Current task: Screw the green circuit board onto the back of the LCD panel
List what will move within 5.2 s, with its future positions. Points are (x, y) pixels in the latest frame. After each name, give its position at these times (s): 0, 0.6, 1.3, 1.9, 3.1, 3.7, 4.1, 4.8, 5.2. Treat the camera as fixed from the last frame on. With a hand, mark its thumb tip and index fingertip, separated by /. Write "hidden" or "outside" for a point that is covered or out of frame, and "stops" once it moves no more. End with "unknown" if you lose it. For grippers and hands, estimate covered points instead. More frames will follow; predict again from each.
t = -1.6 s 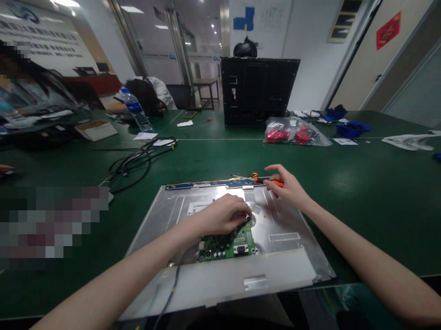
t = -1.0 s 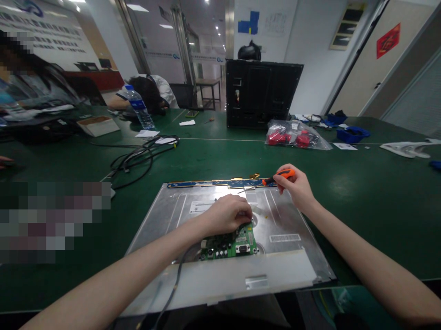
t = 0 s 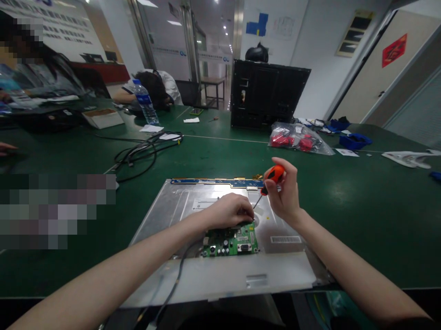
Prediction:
orange and black screwdriver: (270, 183) (273, 189) (270, 192) (266, 189) (264, 188) (264, 189) (266, 192) stops
right hand: (265, 181)/(270, 162) (275, 186)/(276, 169) (267, 193)/(270, 172) (258, 196)/(265, 166) (260, 195)/(267, 167) (261, 197)/(265, 169) (258, 196)/(265, 170) (260, 195)/(268, 168) (263, 199)/(265, 171)

